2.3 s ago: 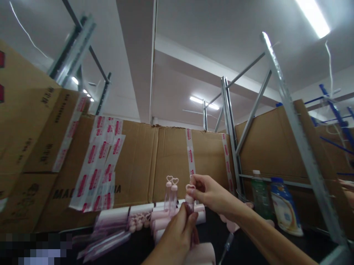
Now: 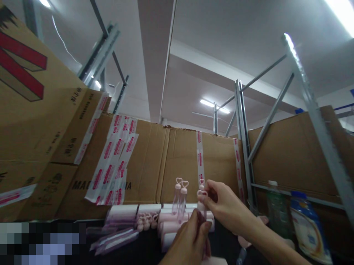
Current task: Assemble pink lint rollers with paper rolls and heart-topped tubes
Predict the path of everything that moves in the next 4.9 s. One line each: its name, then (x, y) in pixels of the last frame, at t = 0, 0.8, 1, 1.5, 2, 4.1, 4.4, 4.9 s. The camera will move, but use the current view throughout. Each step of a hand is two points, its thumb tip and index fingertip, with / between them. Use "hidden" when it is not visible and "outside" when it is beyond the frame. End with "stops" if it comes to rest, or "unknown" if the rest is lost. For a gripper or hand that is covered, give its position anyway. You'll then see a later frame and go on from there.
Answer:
pink lint roller head with paper roll: (215, 261) (215, 261) (206, 249) (213, 230) (208, 231) stops
clear purple handle tube: (202, 227) (200, 226) (206, 215) (211, 205) (206, 206) stops
pink heart-topped cap: (202, 199) (201, 197) (207, 187) (210, 186) (206, 187) stops
white paper roll: (123, 211) (123, 211) (123, 211) (123, 211) (123, 211) (126, 211) (136, 218) (171, 243)
left hand: (209, 221)/(209, 228) (210, 220)/(209, 224) (186, 197)/(187, 198) (165, 198)/(167, 201) (174, 238)/(165, 207) (119, 213)/(117, 207) unknown
right hand: (197, 196)/(204, 200) (197, 193)/(204, 197) (202, 181)/(208, 187) (206, 182)/(206, 184) (204, 182)/(203, 184) (243, 240)/(236, 240) (242, 244)/(235, 241) (236, 254)/(228, 249)

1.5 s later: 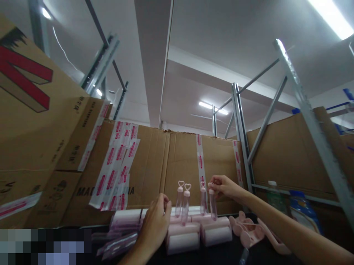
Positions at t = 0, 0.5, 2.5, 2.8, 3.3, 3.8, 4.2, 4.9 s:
white paper roll: (127, 216) (127, 216) (131, 216) (141, 222) (177, 244) outside outside outside
left hand: (169, 202)/(170, 205) (178, 240)/(168, 211) (124, 219)/(121, 212) unknown
right hand: (207, 185)/(207, 187) (205, 185)/(204, 187) (245, 239)/(238, 240) (244, 243)/(237, 241) (238, 253)/(231, 249) outside/(209, 264) outside outside/(207, 247)

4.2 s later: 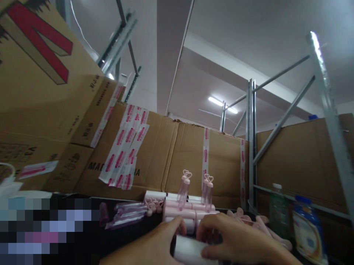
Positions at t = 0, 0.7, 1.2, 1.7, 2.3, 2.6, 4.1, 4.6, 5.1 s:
white paper roll: (195, 252) (203, 244) (205, 263) (211, 247) (225, 229) stops
translucent purple roller cover: hidden (201, 241) (201, 229) (186, 234) (185, 235) stops
round pink end cap: hidden hidden (210, 249) outside outside hidden hidden hidden (234, 229)
clear purple handle tube: (126, 222) (126, 222) (126, 222) (126, 222) (126, 222) (126, 222) (161, 232) (148, 222) hidden
left hand: outside/(186, 243) outside/(205, 226) (203, 246)/(200, 218) (194, 244)/(189, 222) (189, 240)/(189, 209) (174, 201)/(172, 195) (165, 234)/(158, 231) (140, 223)/(151, 208) (163, 216)/(165, 215)
right hand: (209, 256)/(200, 246) (210, 264)/(208, 230) outside (226, 238)/(230, 249) (224, 211)/(224, 212) (224, 212)/(223, 210) unknown

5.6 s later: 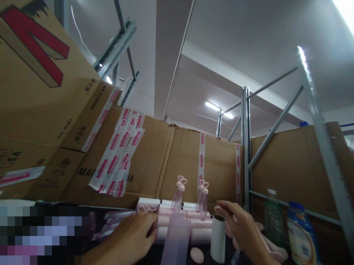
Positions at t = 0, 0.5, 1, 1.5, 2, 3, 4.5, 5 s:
white paper roll: (218, 239) (218, 238) (219, 239) (217, 237) (200, 236) (200, 238) hidden hidden
round pink end cap: (221, 211) (220, 216) (220, 219) (216, 216) (202, 213) (202, 215) hidden hidden
pink roller frame: (268, 243) (268, 243) (268, 243) (268, 243) (268, 243) (268, 243) (261, 230) (265, 217)
right hand: (221, 210)/(217, 205) (221, 220)/(217, 213) (219, 227)/(214, 214) (215, 231)/(210, 215) (199, 231)/(196, 212) (200, 239)/(196, 215) (258, 231)/(261, 231) (264, 212)/(262, 219)

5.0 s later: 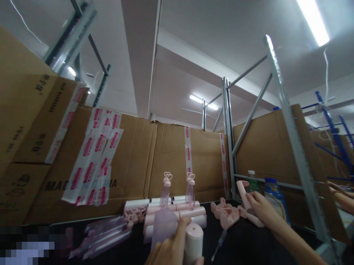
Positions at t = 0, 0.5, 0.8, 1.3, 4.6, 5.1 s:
white paper roll: hidden (187, 244) (183, 241) (182, 235) hidden hidden
pink roller frame: (245, 197) (219, 219) (217, 225) (206, 228) hidden hidden
right hand: (243, 194)/(243, 200) (218, 205)/(216, 211) (207, 217)/(209, 216) (200, 212)/(187, 208) unknown

